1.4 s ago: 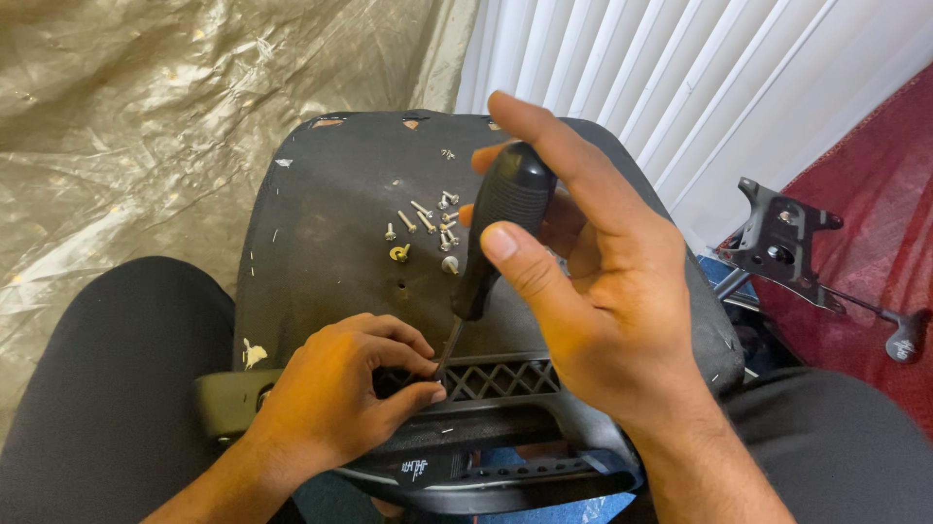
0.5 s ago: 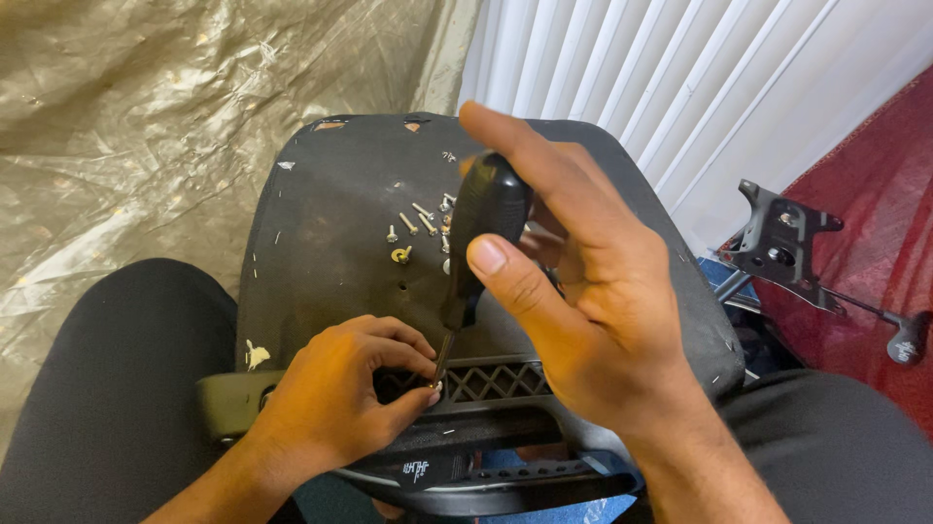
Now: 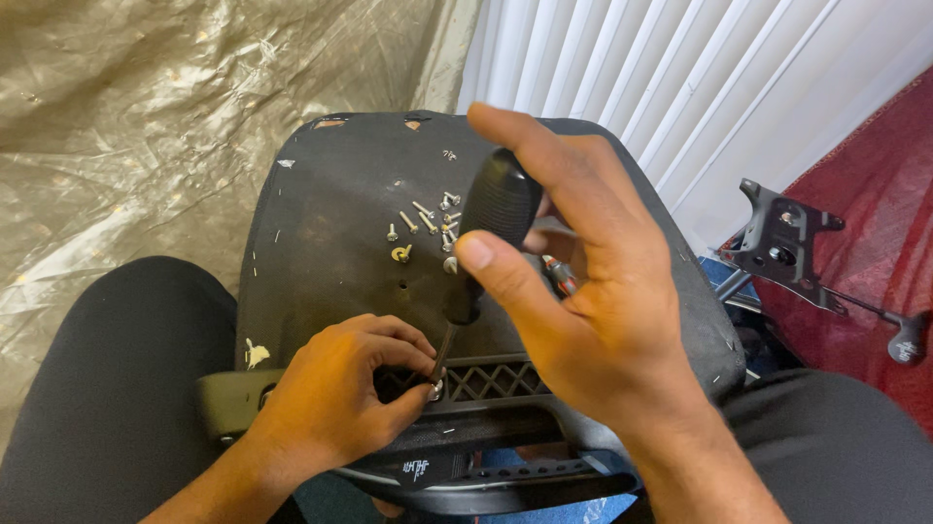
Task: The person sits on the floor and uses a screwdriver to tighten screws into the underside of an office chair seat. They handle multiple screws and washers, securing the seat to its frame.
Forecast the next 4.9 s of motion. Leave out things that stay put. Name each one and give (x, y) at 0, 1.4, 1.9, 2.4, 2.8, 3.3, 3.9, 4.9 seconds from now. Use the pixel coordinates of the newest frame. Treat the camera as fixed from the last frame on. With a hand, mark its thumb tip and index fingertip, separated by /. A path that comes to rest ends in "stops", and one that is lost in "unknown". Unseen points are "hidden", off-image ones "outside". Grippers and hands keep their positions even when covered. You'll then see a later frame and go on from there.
black-handled screwdriver: (484, 245) (533, 245) stops
left hand: (429, 389)/(430, 376) (433, 400)/(434, 374) (438, 402)/(430, 382) (427, 402)/(426, 370) (412, 403)/(441, 381) (419, 401)/(430, 382) (438, 402)/(421, 377) (428, 399)/(424, 380)
right hand: (466, 242)/(484, 122) (506, 226)/(546, 139) (503, 220)/(543, 137) (504, 217)/(547, 140) (500, 223)/(538, 145) (497, 225)/(535, 148) (497, 225)/(536, 147) (495, 228)/(531, 155)

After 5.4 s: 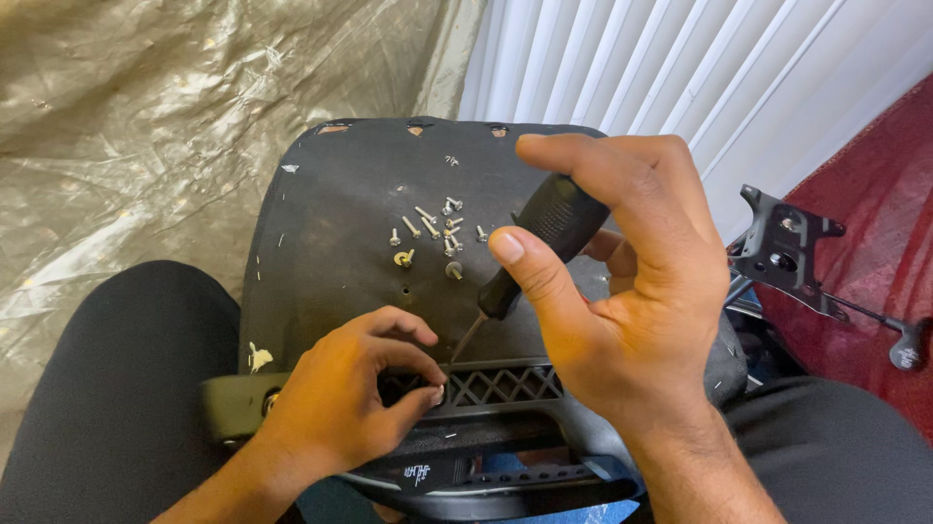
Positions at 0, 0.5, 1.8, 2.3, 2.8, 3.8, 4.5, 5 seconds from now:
black-handled screwdriver: (535, 250) (539, 242) (529, 247) (533, 241) (527, 249) (533, 245) (556, 253) (568, 244)
silver screw: (439, 392) (435, 391) hidden hidden (438, 394) hidden (258, 277) (295, 289)
left hand: (431, 399)/(427, 386) (427, 402)/(440, 379) (434, 400)/(431, 390) (430, 398)/(428, 388) (436, 415)/(437, 391) (431, 397)/(427, 381) (255, 265)/(262, 268) (287, 281)/(296, 282)
right hand: (500, 229)/(538, 154) (510, 224)/(579, 114) (509, 228)/(556, 139) (511, 221)/(556, 136) (499, 232)/(544, 144) (516, 230)/(555, 148) (557, 221)/(591, 152) (591, 198)/(655, 124)

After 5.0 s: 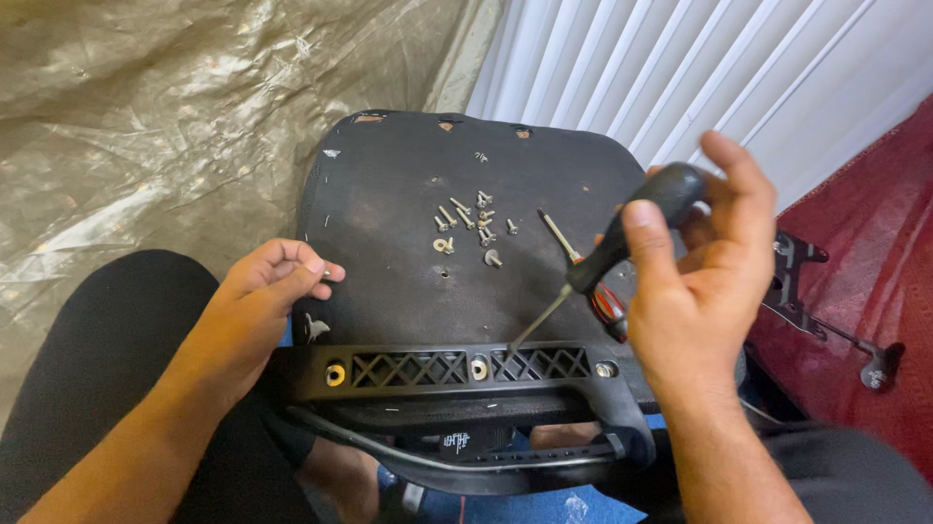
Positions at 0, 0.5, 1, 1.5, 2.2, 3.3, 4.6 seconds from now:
black-handled screwdriver: (612, 245) (757, 411) (645, 441) (531, 438) (530, 440) (495, 439) (507, 405)
black office chair seat: (503, 263) (503, 263) (503, 263) (424, 210) (412, 204) stops
black plastic armrest: (487, 377) (487, 377) (487, 377) (516, 299) (519, 294) (523, 288) (538, 293)
silver screw: (324, 272) (301, 261) (319, 290) (373, 319) hidden hidden hidden
left hand: (317, 263)/(325, 266) (289, 253)/(291, 253) (310, 280)/(313, 287) (365, 301)/(370, 311) (320, 291)/(305, 329) (382, 303)/(378, 321) (389, 307)/(392, 315)
right hand: (638, 203)/(710, 138) (753, 290)/(745, 305) (614, 353)/(614, 354) (468, 378)/(498, 349) (499, 371)/(538, 354) (478, 364)/(506, 362) (454, 375)/(525, 354)

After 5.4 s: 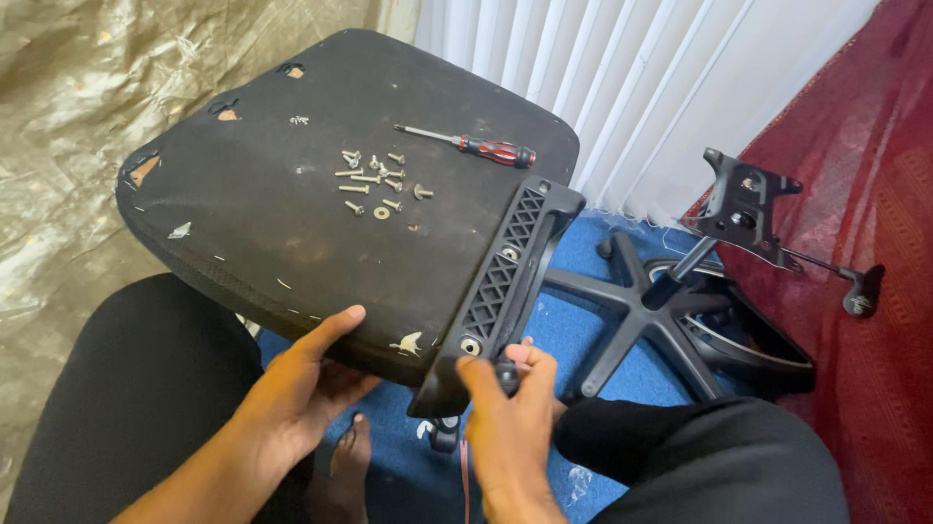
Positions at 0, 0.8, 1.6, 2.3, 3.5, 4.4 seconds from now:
black-handled screwdriver: (503, 384) (543, 419) (533, 419) (522, 380) (530, 395) (550, 359)
black office chair seat: (357, 201) (351, 203) (351, 203) (351, 203) (343, 215) (343, 246)
black plastic armrest: (503, 279) (494, 279) (494, 279) (494, 279) (494, 292) (515, 317)
silver screw: hidden hidden (465, 343) (489, 366) stops
left hand: (355, 313)/(363, 325) (437, 317)/(453, 301) (454, 339)/(468, 333) (344, 278)/(278, 278) (227, 271)/(300, 241) (248, 307)/(272, 328)
right hand: (467, 360)/(506, 352) (546, 336)/(548, 344) (526, 347)/(526, 352) (535, 325)/(556, 324) (539, 337)/(556, 340) (540, 325)/(545, 317)

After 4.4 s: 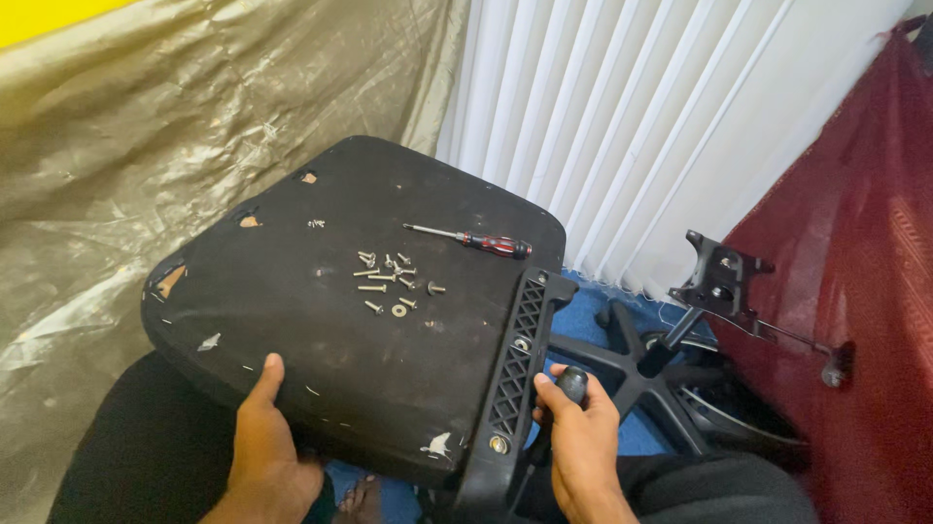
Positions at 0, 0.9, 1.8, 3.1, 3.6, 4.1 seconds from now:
black-handled screwdriver: (554, 413) (546, 431) (612, 388) (561, 328) (566, 327) (574, 321)
black office chair seat: (362, 301) (356, 298) (356, 289) (340, 280) (342, 286) (347, 285)
black plastic armrest: (519, 371) (519, 355) (514, 353) stops
left hand: (270, 356)/(288, 376) (278, 376)/(300, 373) (455, 514)/(414, 499) (473, 456)/(484, 393) outside/(473, 397) (450, 510)/(476, 395)
right hand: (543, 379)/(549, 371) (537, 378)/(526, 356) (636, 342)/(657, 314) (543, 305)/(604, 241) (555, 320)/(597, 239) (573, 306)/(615, 224)

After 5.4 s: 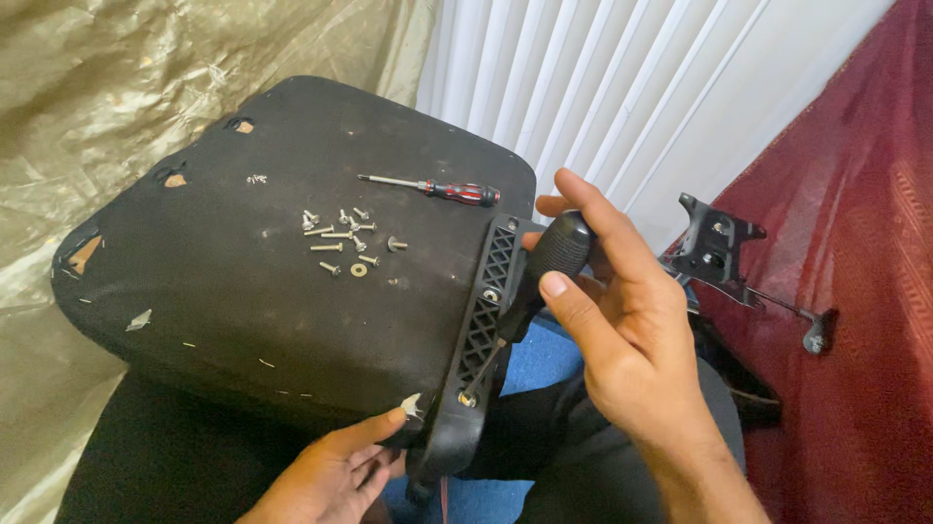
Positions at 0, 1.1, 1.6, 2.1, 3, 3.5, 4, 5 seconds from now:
black-handled screwdriver: (531, 291) (512, 279) (500, 283) (494, 299) (497, 275) (493, 291) (500, 278) (489, 283)
black office chair seat: (306, 258) (286, 247) stops
black plastic armrest: (483, 329) (460, 322) (452, 321) (445, 323) (455, 317) stops
silver screw: (465, 399) (436, 388) (431, 388) (419, 391) (427, 386) (430, 387) (434, 382) (428, 392)
left hand: (393, 415)/(387, 429) (404, 414)/(358, 389) (400, 403)/(351, 362) (389, 402)/(361, 363) (379, 388)/(387, 385) (380, 387)/(389, 388) (388, 388)/(399, 397) (382, 387)/(398, 392)
right hand: (544, 284)/(562, 187) (488, 262)/(533, 175) (463, 276)/(512, 177) (459, 288)/(501, 204) (527, 252)/(522, 171) (469, 275)/(492, 202) (487, 263)/(506, 182) (504, 305)/(496, 179)

